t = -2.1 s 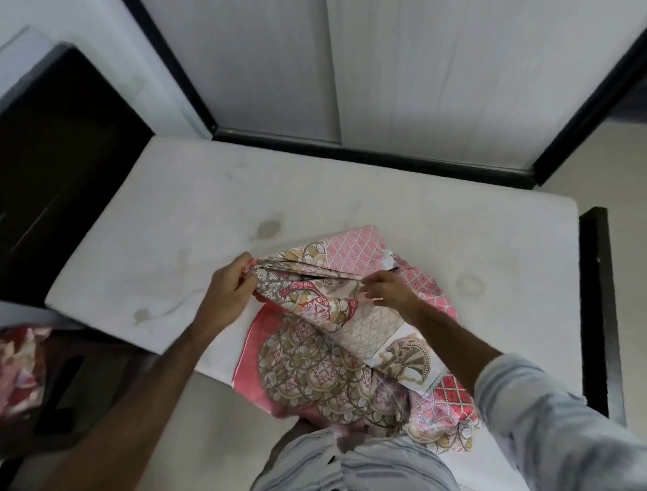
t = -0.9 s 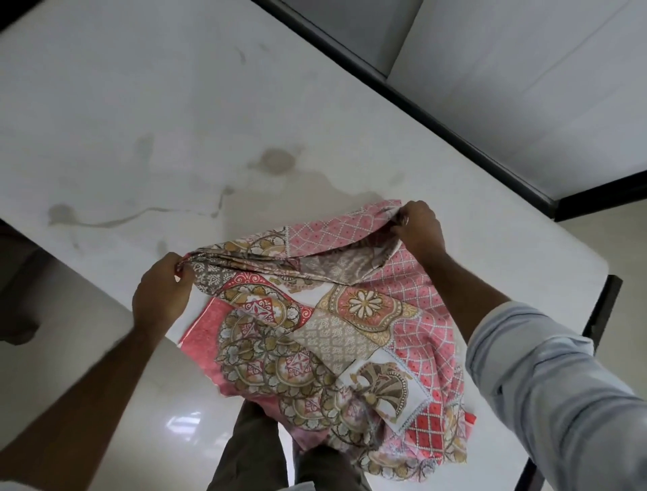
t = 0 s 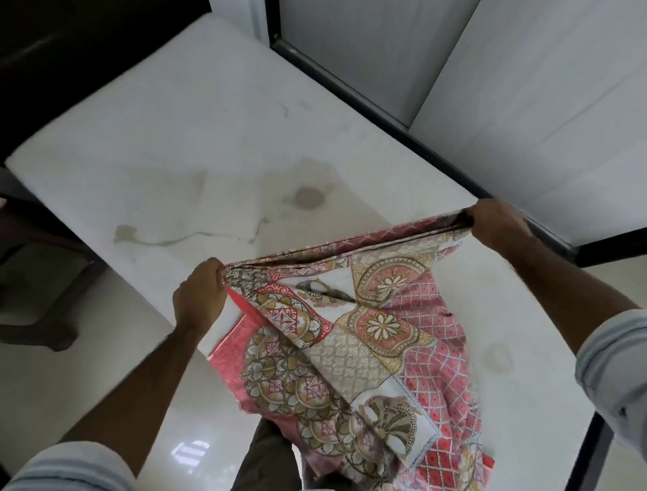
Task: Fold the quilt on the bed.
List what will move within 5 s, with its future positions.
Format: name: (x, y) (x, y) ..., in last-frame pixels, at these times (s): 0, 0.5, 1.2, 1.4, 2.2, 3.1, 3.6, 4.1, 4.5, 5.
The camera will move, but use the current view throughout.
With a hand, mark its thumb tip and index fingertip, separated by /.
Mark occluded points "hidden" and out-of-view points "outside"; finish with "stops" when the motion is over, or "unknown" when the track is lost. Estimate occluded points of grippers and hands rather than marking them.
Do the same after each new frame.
pink patterned quilt: (359, 349) (437, 257) hidden hidden hidden hidden outside (513, 308) (505, 325) (439, 346)
left hand: (215, 271)/(219, 275) outside unknown
right hand: (480, 221)/(473, 218) outside unknown

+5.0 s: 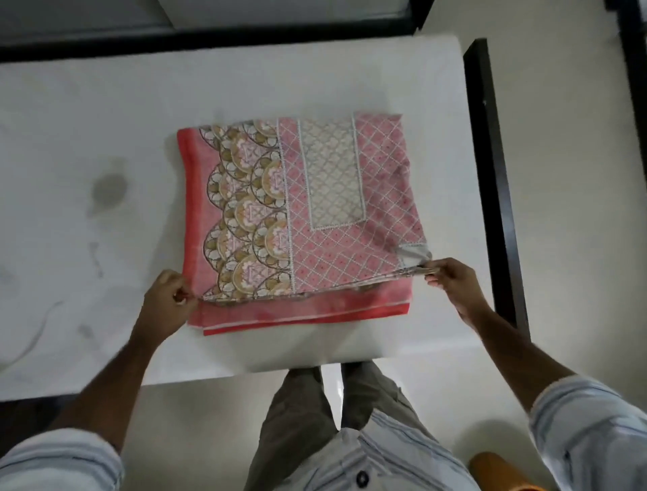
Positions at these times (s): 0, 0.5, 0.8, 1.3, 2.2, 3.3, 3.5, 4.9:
pink patterned quilt: (298, 218) (295, 219) (293, 217) (303, 223) (303, 223) (299, 222) (298, 235) (297, 211)
left hand: (185, 305)/(183, 300) (203, 327)/(202, 320) (282, 290)/(285, 268) (311, 233)/(306, 206) (256, 176)/(244, 153) (185, 225)/(189, 209) (149, 239)/(144, 210) (290, 241)/(292, 219)
right hand: (439, 278)/(429, 273) (428, 312)/(424, 315) (386, 267)/(392, 241) (352, 213)/(350, 190) (316, 167)/(313, 143) (409, 206)/(403, 205) (447, 209)/(437, 209) (397, 205)/(415, 202)

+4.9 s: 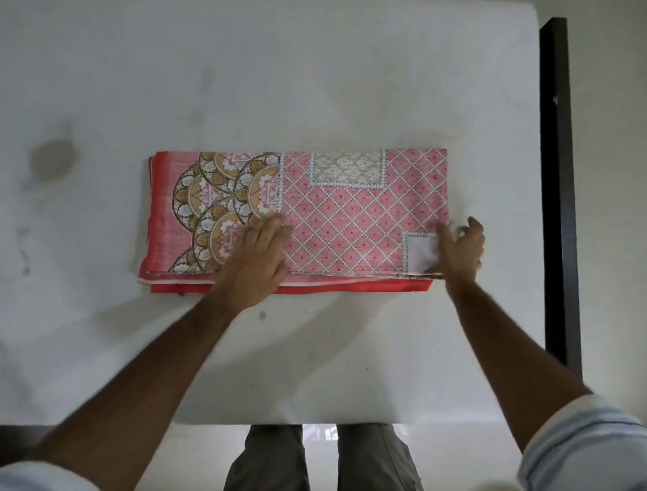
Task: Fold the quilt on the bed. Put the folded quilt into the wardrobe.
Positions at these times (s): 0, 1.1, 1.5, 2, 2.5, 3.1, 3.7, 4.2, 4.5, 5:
pink patterned quilt: (298, 218) (211, 208) (194, 226) (211, 218) (213, 220) (244, 246) outside outside outside outside
left hand: (284, 259)/(290, 228) (169, 264)/(186, 258) (169, 268)/(153, 245) (150, 247)/(130, 242) (201, 237)/(167, 202) (198, 238)/(195, 226) outside outside outside outside
right hand: (436, 224)/(459, 223) (136, 202)/(162, 142) (199, 213)/(186, 175) (211, 209)/(222, 161) (226, 252)/(240, 211) (286, 250)/(288, 241) outside outside outside outside

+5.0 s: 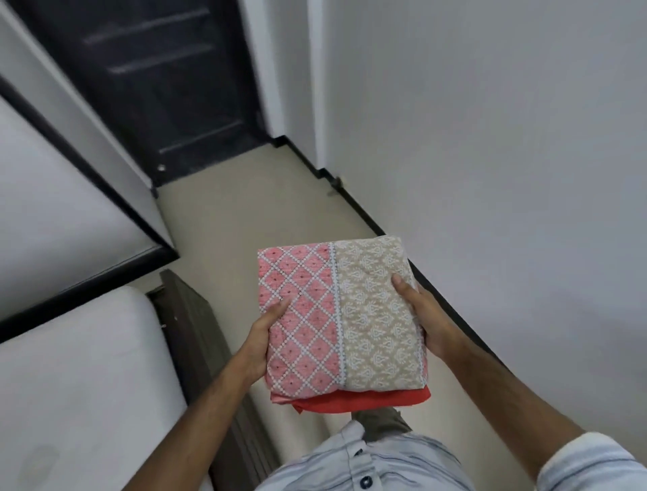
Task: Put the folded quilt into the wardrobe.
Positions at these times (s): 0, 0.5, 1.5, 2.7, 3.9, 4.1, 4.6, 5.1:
pink patterned quilt: (342, 322) (234, 185) outside outside outside outside outside hidden
left hand: (303, 305)/(304, 302) (199, 196)/(200, 205) outside outside outside outside outside unknown
right hand: (393, 279)/(382, 281) (247, 143)/(250, 156) outside outside outside unknown

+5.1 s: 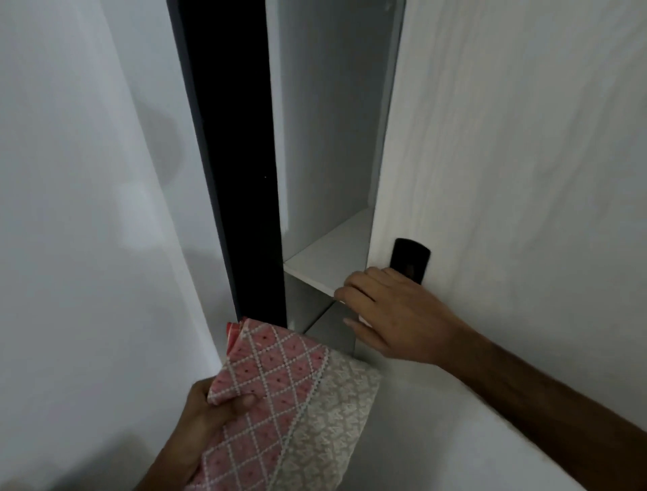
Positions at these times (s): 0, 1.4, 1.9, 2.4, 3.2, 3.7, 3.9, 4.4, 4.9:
pink patterned quilt: (288, 410) (384, 230) (384, 231) (384, 231) (384, 231) (384, 231) (384, 231) hidden hidden
light wood sliding wardrobe door: (516, 233) hidden hidden hidden outside outside (550, 214) (433, 184) (445, 207)
left hand: (263, 422)/(258, 401) (386, 244)/(387, 230) outside outside outside (447, 292)/(459, 241) (390, 265)/(392, 217) (311, 236)/(300, 194) (325, 254)/(323, 204)
right hand: (348, 314)/(344, 295) (395, 256)/(414, 236) outside outside outside (497, 326)/(535, 271) (439, 303)/(453, 242) (351, 258)/(342, 202) (340, 269)/(346, 208)

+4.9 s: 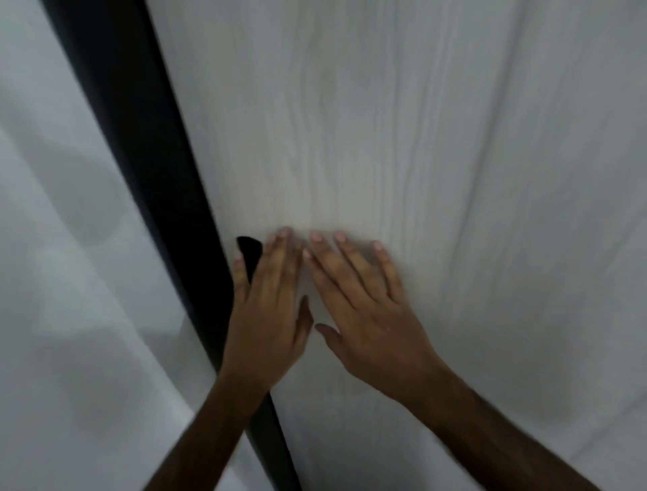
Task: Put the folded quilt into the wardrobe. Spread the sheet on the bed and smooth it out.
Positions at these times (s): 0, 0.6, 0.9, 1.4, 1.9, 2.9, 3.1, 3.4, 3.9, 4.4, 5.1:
light wood sliding wardrobe door: (425, 223) outside stops
left hand: (305, 295)/(292, 241) outside unknown
right hand: (326, 310)/(321, 245) outside unknown

